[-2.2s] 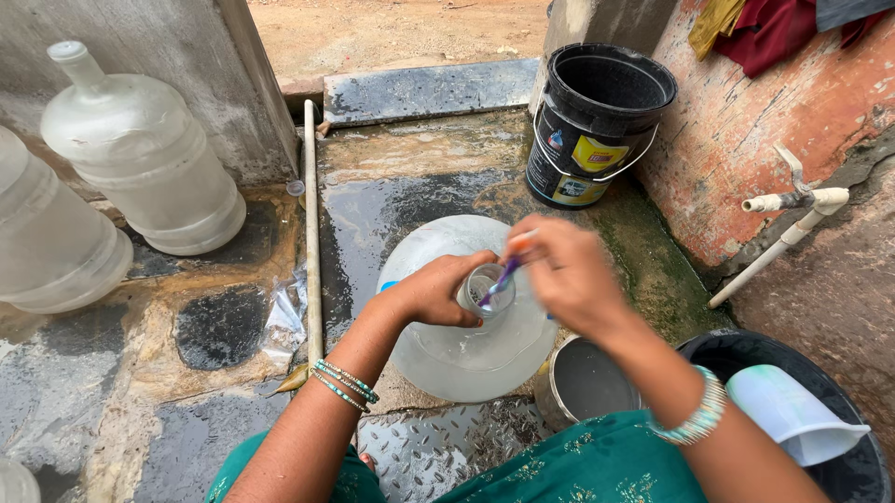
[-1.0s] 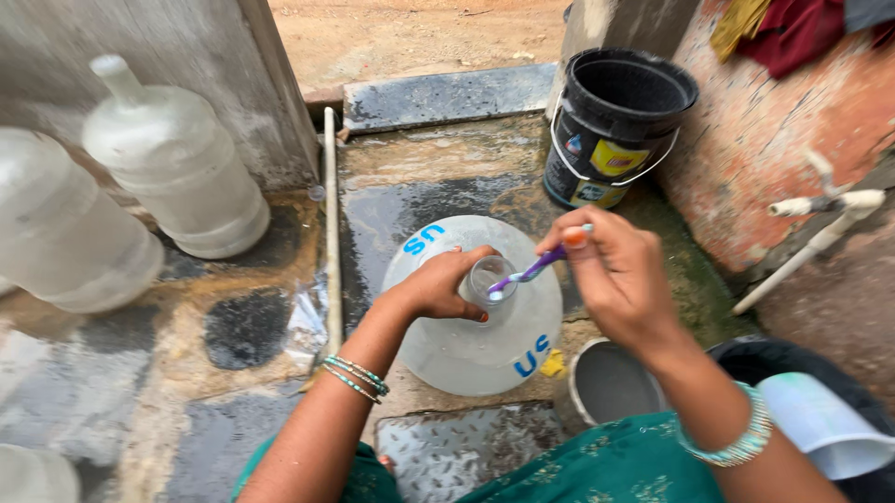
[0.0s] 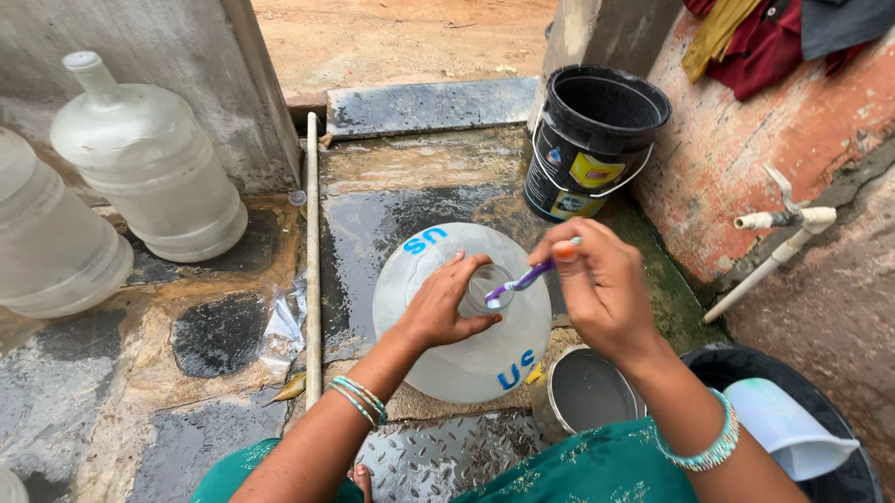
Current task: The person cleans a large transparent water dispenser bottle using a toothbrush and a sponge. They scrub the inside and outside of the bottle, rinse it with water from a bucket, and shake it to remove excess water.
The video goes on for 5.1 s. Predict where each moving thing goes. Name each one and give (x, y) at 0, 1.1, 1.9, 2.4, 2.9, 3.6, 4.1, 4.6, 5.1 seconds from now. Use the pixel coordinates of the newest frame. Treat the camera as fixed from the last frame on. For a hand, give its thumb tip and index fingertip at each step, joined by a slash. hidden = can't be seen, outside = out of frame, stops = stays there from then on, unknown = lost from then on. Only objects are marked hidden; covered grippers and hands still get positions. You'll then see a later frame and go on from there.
large clear water bottle with blue US lettering: (463, 313) (467, 311) (464, 324) (462, 315) (479, 331) (470, 317) (471, 319) (478, 320) (466, 328)
purple toothbrush: (531, 275) (519, 278) (508, 278) (510, 266) (511, 316) (523, 271) (526, 285) (546, 313) (563, 336)
left hand: (495, 318)/(488, 261) (488, 325)/(501, 265) (482, 341)/(503, 279) (487, 322)/(491, 266) (499, 354)/(526, 294) (501, 326)/(506, 275) (515, 327)/(506, 273) (496, 336)/(506, 294) (470, 349)/(496, 306)
right hand: (558, 251)/(545, 257) (548, 251)/(536, 254) (530, 244)/(518, 254) (540, 242)/(519, 253) (507, 300)/(493, 299) (548, 245)/(528, 257) (548, 252)/(528, 270) (490, 306)/(475, 295) (480, 306)/(473, 299)

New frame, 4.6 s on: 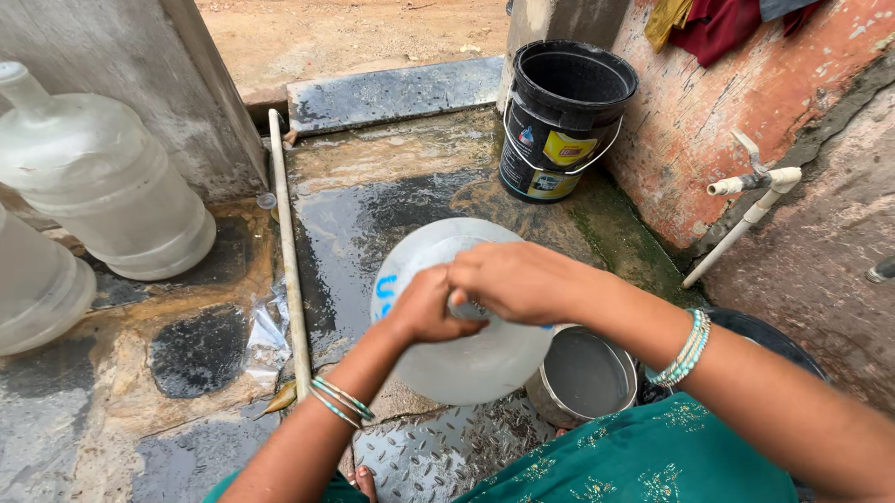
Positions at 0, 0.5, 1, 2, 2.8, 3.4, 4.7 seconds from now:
large clear water bottle with blue US lettering: (463, 313) (452, 322) (416, 290) (423, 246) (404, 284) (403, 294) (379, 306)
purple toothbrush: (530, 299) (549, 320) (564, 338) (585, 377) stops
yellow sponge: (520, 353) (520, 353) (520, 353) (513, 326) (545, 296) (582, 340) (372, 377)
left hand: (482, 327)/(488, 284) (457, 343)/(480, 297) (445, 277)/(448, 229) (444, 250)/(440, 211) (438, 270)/(433, 227) (427, 281)/(422, 243) (390, 276)/(381, 250)
right hand: (472, 299)/(456, 289) (461, 300)/(454, 294) (545, 302)/(547, 307) (495, 351)/(504, 342) (574, 285)/(576, 281) (592, 323)/(594, 323) (409, 352)/(404, 337)

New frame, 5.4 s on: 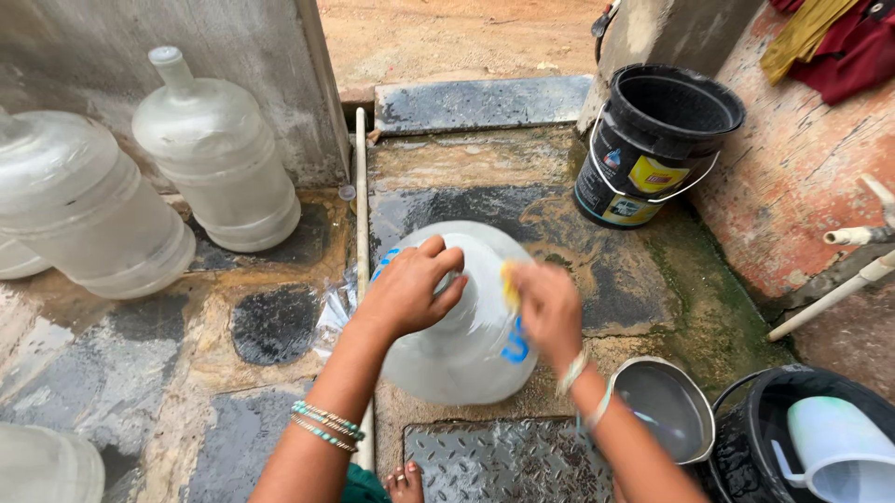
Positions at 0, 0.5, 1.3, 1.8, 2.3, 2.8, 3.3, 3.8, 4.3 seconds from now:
large clear water bottle with blue US lettering: (453, 313) (453, 332) (461, 325) (446, 321) (446, 323) (447, 331) (435, 335) (429, 341) (420, 327)
yellow sponge: (510, 284) (488, 310) (510, 249) (505, 297) (488, 365) (506, 305) (476, 305) (508, 329) (506, 317)
left hand: (461, 282)/(450, 270) (417, 266)/(411, 261) (444, 260)/(434, 254) (389, 265)/(384, 258) (377, 253)/(363, 253) (378, 270)/(368, 262) (370, 262)/(356, 262) (351, 267)/(335, 266) (337, 264)/(327, 261)
right hand: (523, 286)/(512, 277) (492, 335)/(491, 299) (520, 251)/(511, 234) (511, 334)/(513, 285) (464, 406)/(494, 355) (541, 324)/(509, 296) (489, 352)/(475, 288) (520, 331)/(512, 321) (519, 312)/(500, 310)

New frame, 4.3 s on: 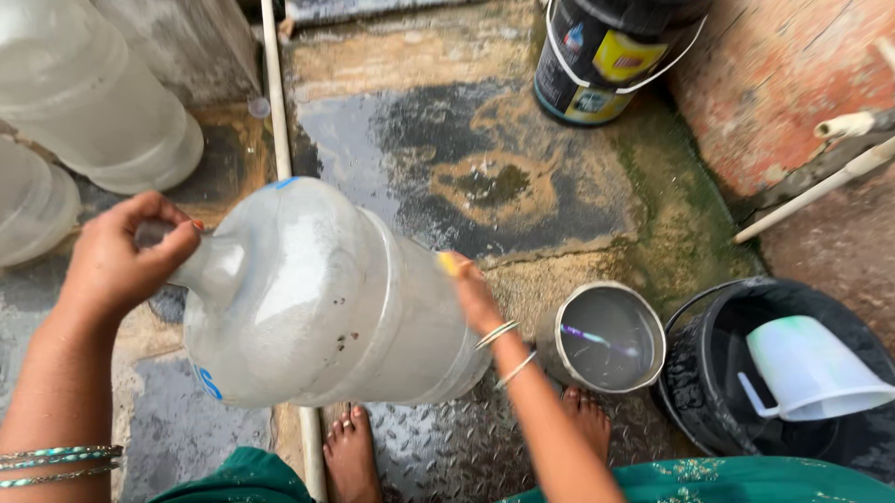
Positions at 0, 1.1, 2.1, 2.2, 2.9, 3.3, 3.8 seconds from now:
large clear water bottle with blue US lettering: (329, 296) (329, 287) (331, 282) (330, 282) (330, 276) (333, 276) (340, 286)
yellow sponge: (449, 264) (409, 278) (394, 286) (436, 279) (485, 294) (375, 302) (487, 334)
left hand: (193, 234)/(182, 230) (185, 225)/(171, 228) (174, 225)/(162, 232) (174, 225)/(160, 231) (175, 217)/(161, 227) (177, 211)/(163, 219) (163, 222)/(142, 226)
right hand: (460, 259)/(445, 254) (409, 321)/(410, 277) (402, 346)/(400, 292) (422, 318)/(441, 279) (463, 304)/(488, 280) (364, 375)/(380, 303) (531, 309)/(480, 311)

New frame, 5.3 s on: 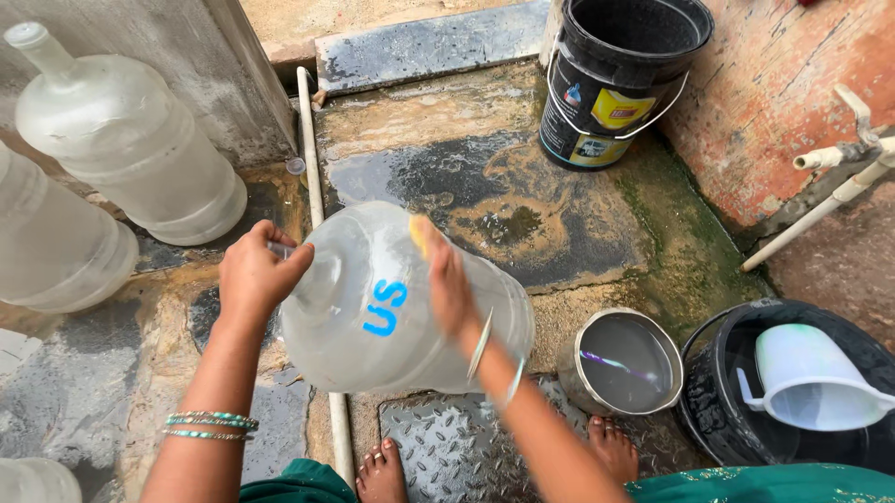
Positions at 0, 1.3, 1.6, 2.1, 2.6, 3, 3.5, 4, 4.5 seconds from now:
large clear water bottle with blue US lettering: (400, 300) (410, 302) (404, 298) (405, 294) (392, 292) (388, 290) (390, 310) (382, 307) (377, 295)
yellow sponge: (420, 233) (336, 348) (438, 334) (466, 254) (471, 283) (451, 284) (517, 332) (448, 299) (514, 294)
left hand: (309, 250)/(286, 250) (345, 245)/(322, 235) (310, 257)/(287, 250) (302, 259)/(282, 253) (292, 259)/(273, 251) (271, 265)/(264, 265) (269, 283)/(264, 278) (271, 279)/(249, 281) (252, 282)/(240, 283)
right hand: (440, 255)/(423, 223) (295, 452)/(321, 350) (402, 402)/(424, 336) (471, 267)/(462, 239) (473, 310)/(479, 274) (439, 351)/(445, 290) (557, 299)/(504, 319) (435, 344)/(447, 301) (543, 286)/(507, 287)

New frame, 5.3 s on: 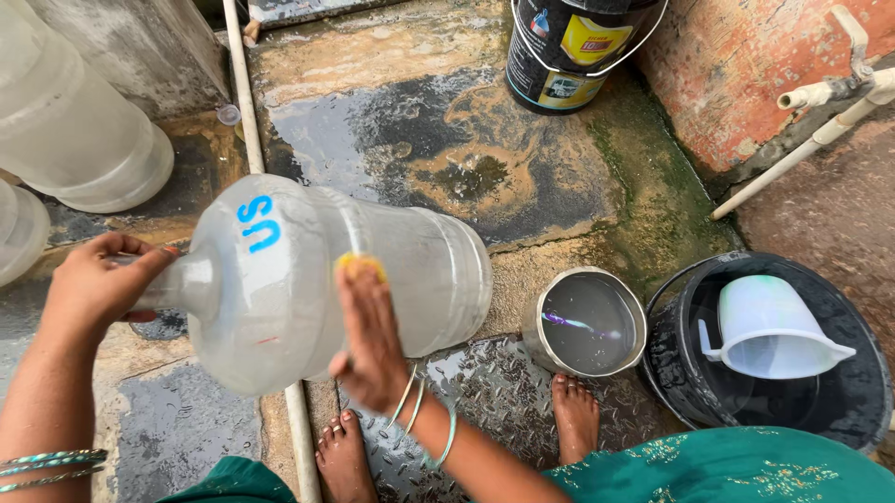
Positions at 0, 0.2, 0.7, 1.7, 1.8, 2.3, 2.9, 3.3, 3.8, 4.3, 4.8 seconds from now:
large clear water bottle with blue US lettering: (330, 282) (332, 280) (335, 279) (342, 276) (345, 275) (348, 275) (348, 283) (334, 281) (330, 279) (335, 281) (334, 273)
yellow sponge: (359, 272) (450, 271) (487, 293) (486, 270) (427, 261) (443, 262) (349, 199) (361, 202) (296, 345) (258, 326) (343, 341)
left hand: (171, 256)/(154, 258) (176, 254)/(157, 256) (168, 252)/(142, 262) (205, 238)/(157, 228) (210, 236)/(162, 227) (213, 232)/(182, 226) (220, 224)/(197, 224) (224, 226)/(198, 221) (234, 217)/(207, 206) (250, 212)/(226, 205) (231, 230)/(208, 218)
right hand: (353, 343)/(366, 271) (430, 297)/(455, 259) (537, 271)/(484, 277) (467, 282)/(481, 257) (411, 310)/(433, 262) (422, 312)/(448, 252) (344, 244)/(357, 191) (359, 218)/(368, 179) (271, 441)/(266, 357) (199, 439)/(239, 320) (291, 427)/(321, 340)

